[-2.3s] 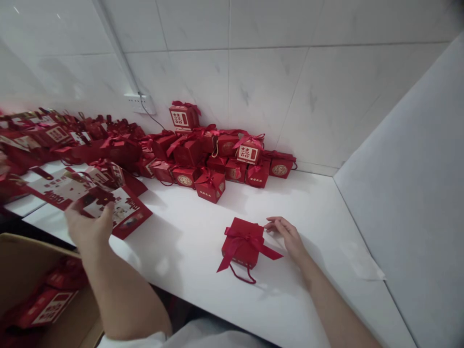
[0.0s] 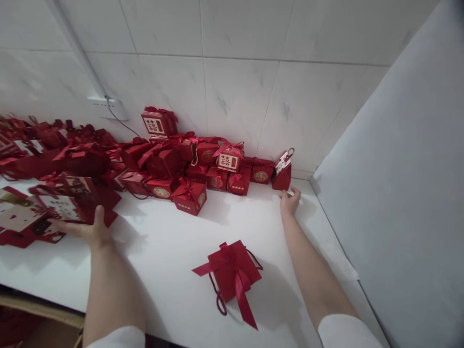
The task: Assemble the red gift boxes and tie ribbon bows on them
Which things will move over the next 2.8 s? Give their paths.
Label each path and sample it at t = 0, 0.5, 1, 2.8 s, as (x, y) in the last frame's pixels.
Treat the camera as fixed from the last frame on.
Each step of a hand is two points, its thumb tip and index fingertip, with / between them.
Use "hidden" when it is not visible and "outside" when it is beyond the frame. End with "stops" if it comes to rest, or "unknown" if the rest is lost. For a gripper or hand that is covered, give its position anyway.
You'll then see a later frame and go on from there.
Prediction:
small tapered red box with white flap: (70, 206) (121, 220) (170, 234) (295, 173)
right hand: (283, 189)/(289, 185) (283, 191)/(289, 188) (270, 196)/(271, 191) (301, 186)/(313, 185)

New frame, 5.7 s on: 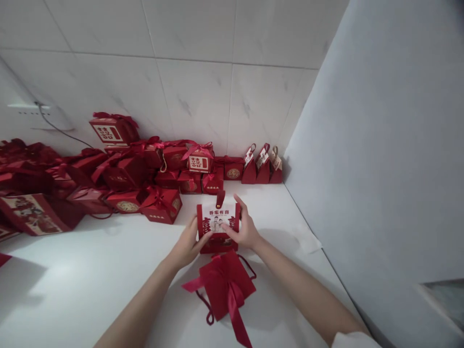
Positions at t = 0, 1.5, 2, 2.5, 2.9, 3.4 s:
large tapered red box with white flap and red loop: (219, 225) (285, 184) stops
tapered red box with illustrated beige flap: (40, 214) (26, 213) (22, 212) (148, 209) (224, 207) (274, 183)
left hand: (208, 232)/(210, 218) (75, 210)/outside (78, 206)/(1, 240) unknown
right hand: (224, 227)/(235, 197) (252, 198)/(257, 186) (236, 196)/(238, 184) (189, 234)/(203, 185) (228, 208)/(230, 199) (271, 193)/(288, 181)

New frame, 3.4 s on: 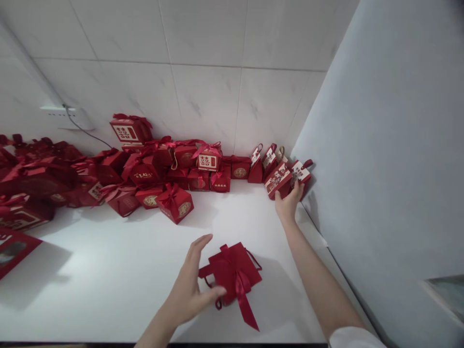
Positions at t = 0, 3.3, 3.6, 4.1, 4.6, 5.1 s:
large tapered red box with white flap and gold loop: hidden outside (81, 269) (218, 270) (251, 215) (262, 194)
small tapered red box with cream flap and gold loop: hidden outside (25, 271) (198, 239) (233, 198) (242, 188)
left hand: (223, 287)/(212, 239) outside (40, 262)/(32, 268) (208, 305)/(209, 233) (253, 227)/(239, 202) (260, 221)/(254, 198)
right hand: (277, 191)/(294, 179) (247, 236)/(246, 237) (242, 238)/(239, 239) (215, 294)/(233, 243) (270, 205)/(274, 190) (254, 200)/(274, 183)

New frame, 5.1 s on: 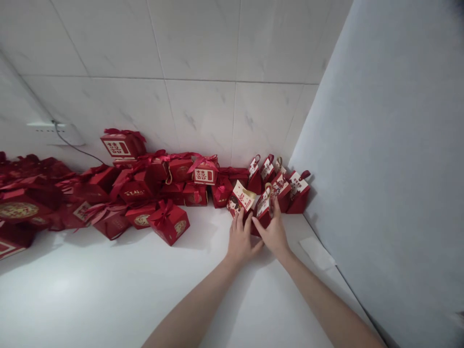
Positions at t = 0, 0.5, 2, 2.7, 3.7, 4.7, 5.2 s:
large tapered red box with white flap and gold loop: (264, 210) (263, 199) (252, 197) (252, 197) (252, 197) (261, 193) (236, 190)
small tapered red box with cream flap and gold loop: (241, 202) (240, 203) (242, 203) (242, 202) (243, 184) (242, 179) (242, 179)
red box with gold emblem and cord handle: (239, 177) (239, 177) (236, 175) (219, 167) (224, 166) stops
left hand: (263, 238)/(255, 213) (247, 217)/(222, 198) (236, 217)/(237, 204) (237, 217)/(237, 212) (235, 215)/(237, 215) (228, 213)/(225, 205) (228, 211)/(224, 203)
right hand: (255, 215)/(276, 197) (259, 179)/(259, 166) (235, 181)/(236, 165) (223, 168)/(220, 154) (240, 188)/(248, 181) (258, 199)/(272, 190) (231, 203)/(244, 192)

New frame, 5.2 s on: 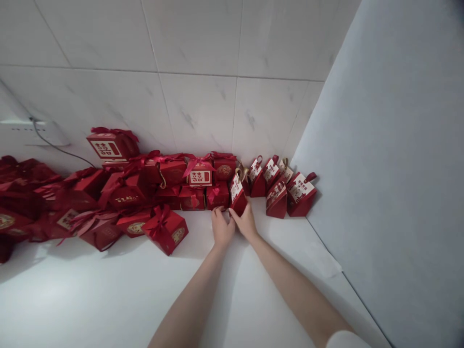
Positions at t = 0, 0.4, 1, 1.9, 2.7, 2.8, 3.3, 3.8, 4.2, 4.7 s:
large tapered red box with white flap and gold loop: (239, 195) (241, 196) (267, 194) (269, 197) stops
small red box with ribbon bow and gold emblem: (167, 231) (167, 231) (167, 231) (167, 231) (184, 240) (199, 245) (237, 269) (227, 266) (227, 263) (220, 268)
left hand: (230, 216)/(225, 208) (232, 217)/(231, 211) (233, 218)/(234, 213) unknown
right hand: (233, 208)/(245, 196) (237, 211)/(249, 199) (262, 208)/(280, 197) (239, 237)/(235, 225) (210, 232)/(211, 221) (226, 229)/(223, 222) (262, 273)/(255, 269) (254, 290)/(244, 280) (222, 329)/(209, 305) (247, 284)/(242, 301)

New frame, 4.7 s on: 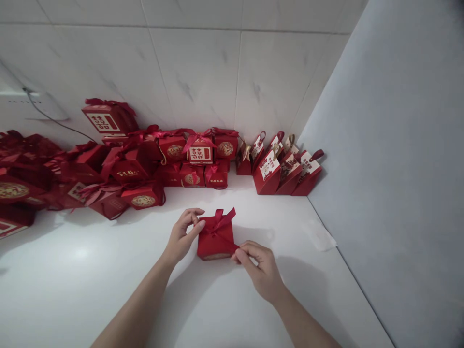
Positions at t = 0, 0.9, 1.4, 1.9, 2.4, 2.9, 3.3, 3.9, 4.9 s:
small red box with ribbon bow and gold emblem: (216, 238) (214, 239) (215, 241) (215, 241) (214, 239) (216, 240) (216, 242) (220, 248) (220, 245)
left hand: (202, 221)/(196, 230) (213, 229)/(198, 226) (215, 232)/(210, 226) (214, 233)/(208, 215) (208, 227)/(206, 216) (201, 232)/(191, 244) (203, 220)/(198, 232) (209, 224)/(202, 236) (206, 223)/(208, 225)
right hand: (238, 250)/(234, 264) (247, 235)/(246, 242) (230, 225)/(228, 209) (234, 234)/(225, 235) (248, 243)/(238, 242) (229, 232)/(222, 218) (244, 220)/(241, 223) (234, 225)/(234, 233) (232, 227)/(234, 227)

